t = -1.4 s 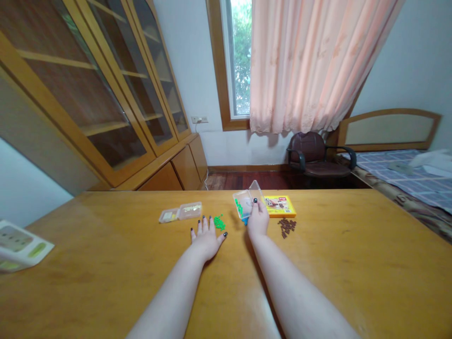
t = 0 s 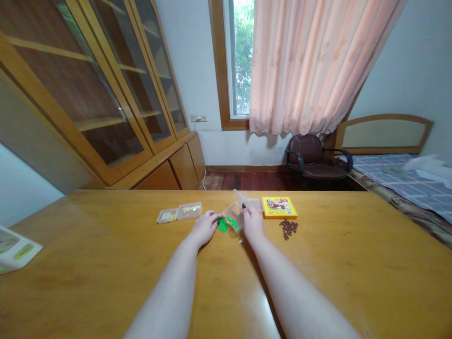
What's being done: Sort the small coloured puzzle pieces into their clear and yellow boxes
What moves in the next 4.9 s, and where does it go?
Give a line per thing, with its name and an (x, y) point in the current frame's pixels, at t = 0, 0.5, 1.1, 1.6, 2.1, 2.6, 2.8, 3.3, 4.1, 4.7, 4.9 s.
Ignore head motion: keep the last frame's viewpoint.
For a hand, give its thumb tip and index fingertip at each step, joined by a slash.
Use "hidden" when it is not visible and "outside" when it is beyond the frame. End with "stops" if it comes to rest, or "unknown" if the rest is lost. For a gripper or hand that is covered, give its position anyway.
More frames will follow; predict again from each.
left hand: (217, 222)/(224, 218) (218, 223)/(219, 221) (221, 216)/(222, 213) (230, 232)/(229, 214) (224, 223)/(228, 221) (220, 218)/(223, 216) (221, 214)/(225, 211) (221, 217)/(219, 210) (221, 221)/(222, 222) (220, 217)/(221, 218) (216, 211)/(218, 213)

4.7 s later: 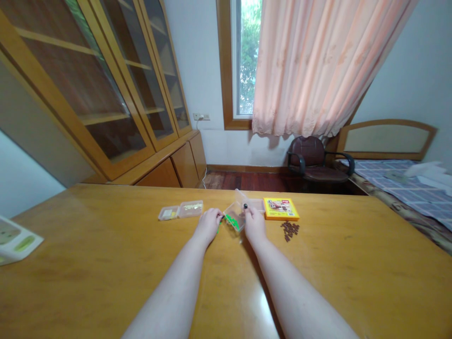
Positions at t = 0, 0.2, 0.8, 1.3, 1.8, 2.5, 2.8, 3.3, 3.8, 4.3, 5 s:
left hand: (221, 216)/(222, 217) (218, 210)/(220, 212) (218, 211)/(218, 213) (226, 223)/(220, 224) (221, 219)/(218, 223) (221, 212)/(222, 209) (215, 216)/(209, 221) (223, 221)/(221, 226) (220, 219)/(219, 225) (220, 219)/(219, 224) (217, 211)/(218, 218)

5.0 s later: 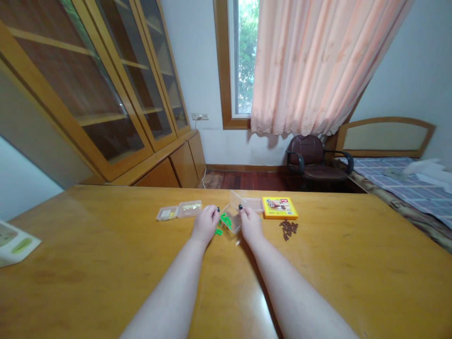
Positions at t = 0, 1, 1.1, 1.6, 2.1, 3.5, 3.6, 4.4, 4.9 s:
clear plastic box with hinged lid: (232, 215) (240, 208) (240, 208) (239, 208) (239, 209) (235, 211) stops
left hand: (216, 211)/(217, 218) (236, 236)/(236, 215) (238, 238)/(237, 219) (227, 224)/(223, 213) (219, 213)/(221, 219) (206, 209)/(207, 211) (207, 213)/(207, 216) (224, 224)/(225, 225) (221, 219)/(215, 220)
right hand: (241, 209)/(238, 215) (251, 204)/(244, 210) (251, 203)/(244, 210) (250, 204)/(244, 210) (250, 204)/(244, 210) (246, 207)/(241, 211) stops

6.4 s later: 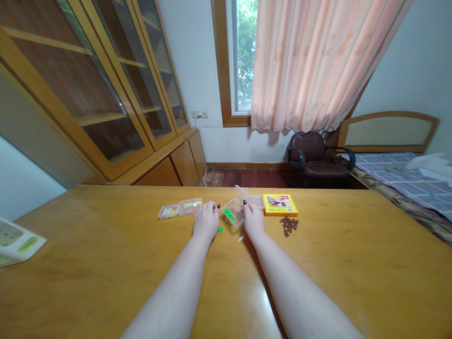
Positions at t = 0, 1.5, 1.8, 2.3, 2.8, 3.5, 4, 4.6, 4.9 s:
bunch of small green puzzle pieces: (219, 229) (220, 228) (222, 231) (218, 229) (222, 223) (223, 221) (221, 220) hidden hidden
left hand: (217, 208)/(217, 209) (220, 218)/(213, 222) (224, 222)/(219, 222) (221, 236)/(212, 224) (222, 220)/(220, 213) (227, 222)/(229, 210) (223, 219)/(226, 218) stops

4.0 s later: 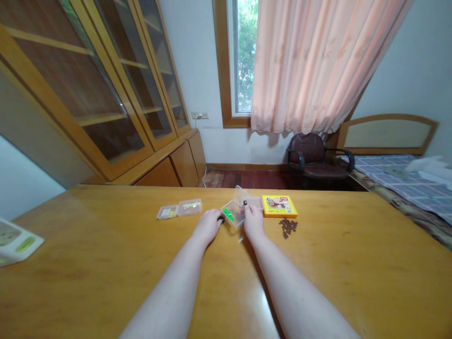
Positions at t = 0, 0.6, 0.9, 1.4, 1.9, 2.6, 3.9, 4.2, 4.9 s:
left hand: (222, 221)/(225, 219) (222, 221)/(224, 219) (222, 220)/(224, 219) (222, 220)/(224, 218) (222, 219)/(224, 218) (222, 219)/(224, 218) (219, 210)/(222, 209) (214, 210)/(214, 209) (219, 219)/(216, 222)

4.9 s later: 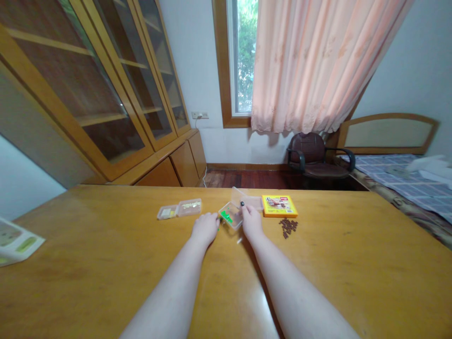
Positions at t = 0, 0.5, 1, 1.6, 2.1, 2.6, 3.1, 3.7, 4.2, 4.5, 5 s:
left hand: (219, 219)/(217, 222) (218, 219)/(216, 222) (216, 218)/(215, 222) (216, 218)/(214, 221) (217, 218)/(214, 221) (217, 213)/(215, 218) (216, 212)/(215, 218) (217, 213)/(216, 219) (217, 215)/(216, 220) (217, 215)/(216, 221) (220, 210)/(220, 212)

